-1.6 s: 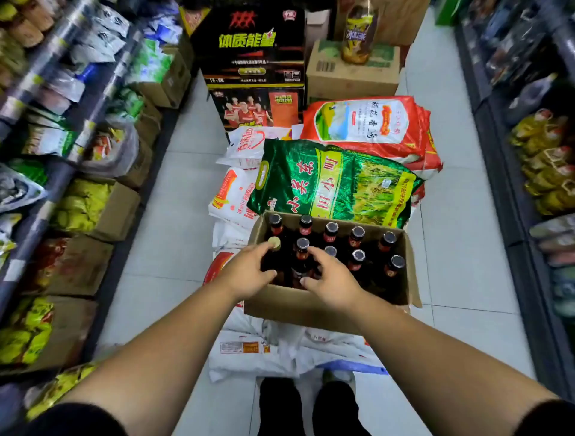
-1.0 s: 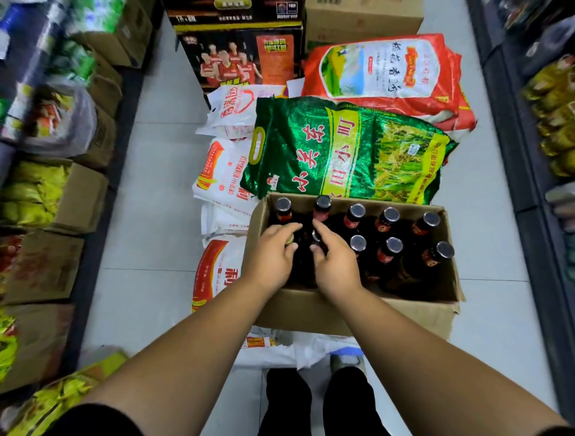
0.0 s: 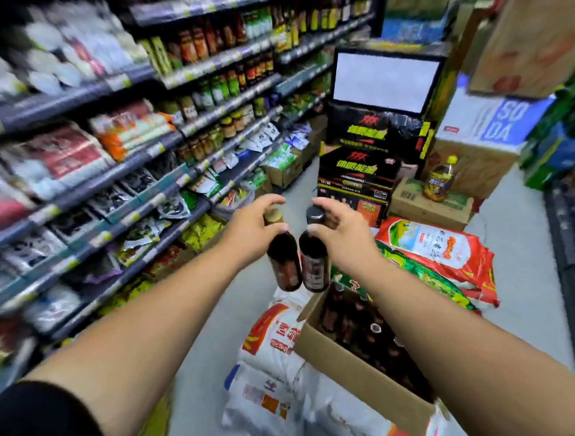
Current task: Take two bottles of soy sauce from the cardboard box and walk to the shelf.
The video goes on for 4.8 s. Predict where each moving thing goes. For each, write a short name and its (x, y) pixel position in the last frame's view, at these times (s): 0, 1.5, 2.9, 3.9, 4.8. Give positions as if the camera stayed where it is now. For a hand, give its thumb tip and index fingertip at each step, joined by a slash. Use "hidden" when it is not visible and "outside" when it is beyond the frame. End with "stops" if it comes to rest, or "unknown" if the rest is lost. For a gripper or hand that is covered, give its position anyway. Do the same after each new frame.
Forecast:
dark bottle with gold cap and orange label: (283, 255) (116, 113) (292, 28) (324, 6) (317, 11)
soy sauce bottle with white and red label: (314, 254) (159, 115) (308, 29) (335, 5) (319, 11)
left hand: (288, 228)/(286, 202) (126, 81)/(123, 61) (300, 14)/(300, 3) outside (316, 5)/outside
right hand: (308, 230)/(309, 204) (160, 82)/(160, 67) (313, 12)/(313, 4) outside (318, 7)/outside

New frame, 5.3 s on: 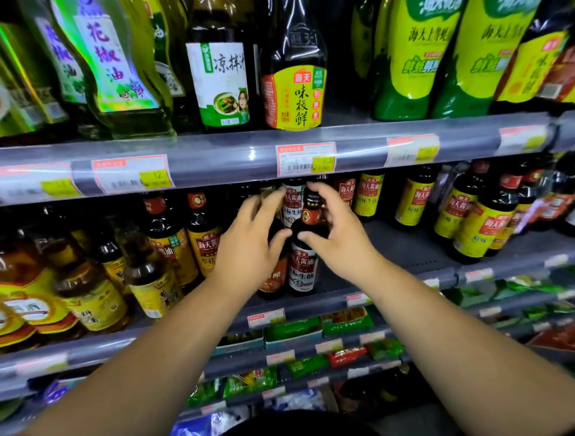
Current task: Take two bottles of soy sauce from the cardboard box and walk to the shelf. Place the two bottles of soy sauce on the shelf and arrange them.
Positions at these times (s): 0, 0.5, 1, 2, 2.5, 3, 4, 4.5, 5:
dark bottle with gold cap and orange label: (275, 256) (269, 247) (267, 243) (283, 214) (282, 213) (282, 211) (271, 217) hidden hidden
soy sauce bottle with white and red label: (306, 247) (309, 243) (306, 239) (310, 211) (307, 210) (306, 208) (298, 211) hidden hidden
left hand: (287, 229)/(280, 187) (281, 259)/(269, 210) (280, 274)/(245, 224) (295, 237)/(261, 199) (279, 240)/(267, 202) (291, 236)/(266, 202) (200, 321)/(192, 304) outside outside
right hand: (300, 231)/(306, 181) (294, 266)/(318, 208) (298, 270)/(324, 215) (304, 239)/(319, 199) (304, 239)/(318, 197) (299, 239)/(316, 198) (226, 312)/(220, 274) outside outside

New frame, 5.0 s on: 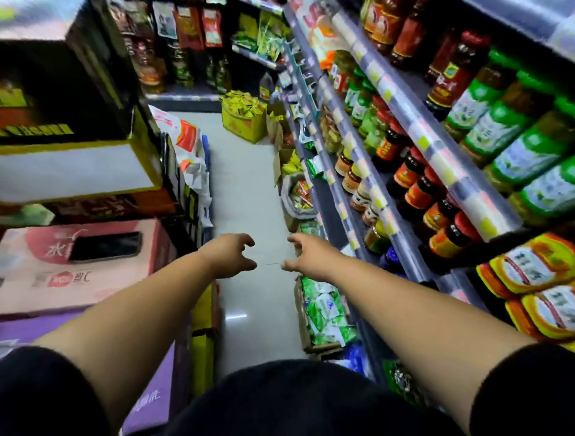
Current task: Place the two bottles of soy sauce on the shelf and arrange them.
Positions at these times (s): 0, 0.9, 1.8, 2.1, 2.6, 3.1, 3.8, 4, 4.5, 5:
left hand: (257, 265)/(253, 243) (232, 117)/(227, 113) (203, 37)/(197, 37) (176, 24)/(170, 24) (133, 21)/(124, 25) (133, 41)/(127, 46) (107, 54)/(98, 60) (118, 63)/(110, 69) (117, 88)/(108, 92) (119, 94)/(111, 96)
right hand: (279, 266)/(289, 237) (248, 118)/(248, 109) (214, 35)/(209, 31) (188, 19)/(182, 16) (141, 8)/(127, 8) (124, 28)/(107, 33) (82, 44)/(68, 51) (100, 57)/(87, 65) (108, 89)/(91, 95) (106, 95)/(101, 99)

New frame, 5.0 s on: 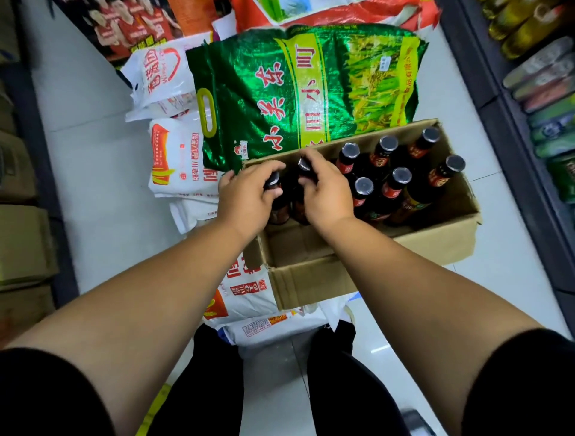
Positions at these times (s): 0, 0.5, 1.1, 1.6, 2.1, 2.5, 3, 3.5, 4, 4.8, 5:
soy sauce bottle with white and red label: (277, 200) (253, 172) hidden hidden hidden hidden hidden hidden hidden hidden hidden
soy sauce bottle with dark red label: (302, 192) (317, 181) hidden hidden hidden hidden hidden hidden hidden hidden hidden
left hand: (276, 190)/(280, 164) (241, 131)/(256, 59) unknown
right hand: (308, 183)/(302, 153) (328, 153)/(330, 70) unknown

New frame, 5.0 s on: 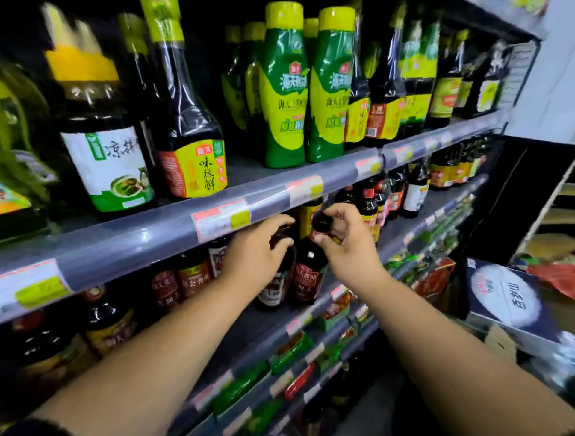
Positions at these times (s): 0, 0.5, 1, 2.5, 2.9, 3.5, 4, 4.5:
soy sauce bottle with white and red label: (278, 270) (278, 263) (272, 262) (256, 242) (250, 244) (247, 246) (252, 248) (252, 249)
soy sauce bottle with dark red label: (310, 263) (304, 257) (297, 257) (277, 236) (270, 236) stops
left hand: (290, 242)/(289, 220) (285, 240)/(276, 211) (282, 256)/(253, 211) (269, 259)/(236, 235) (277, 269)/(244, 247) (276, 275)/(259, 248) (253, 262)/(247, 222) (256, 261)/(246, 222)
right hand: (319, 239)/(323, 217) (303, 235)/(310, 212) (286, 269)/(296, 224) (280, 262)/(288, 220) (270, 259)/(279, 218) stops

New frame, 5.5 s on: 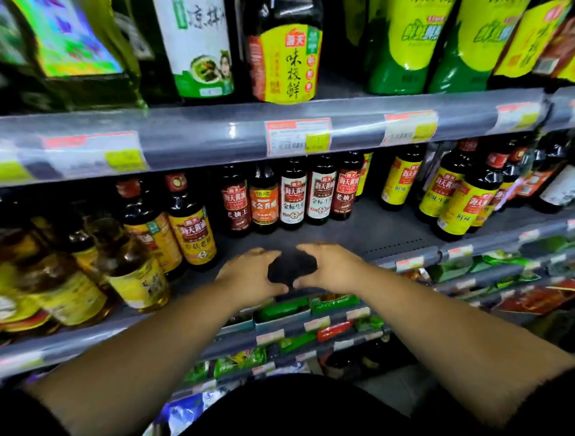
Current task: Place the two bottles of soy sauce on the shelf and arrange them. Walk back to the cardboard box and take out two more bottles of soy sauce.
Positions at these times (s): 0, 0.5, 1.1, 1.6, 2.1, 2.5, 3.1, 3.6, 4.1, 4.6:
left hand: (290, 287)/(284, 250) (144, 394)/(144, 340) outside outside outside unknown
right hand: (293, 285)/(296, 247) (149, 394)/(143, 341) outside outside outside unknown

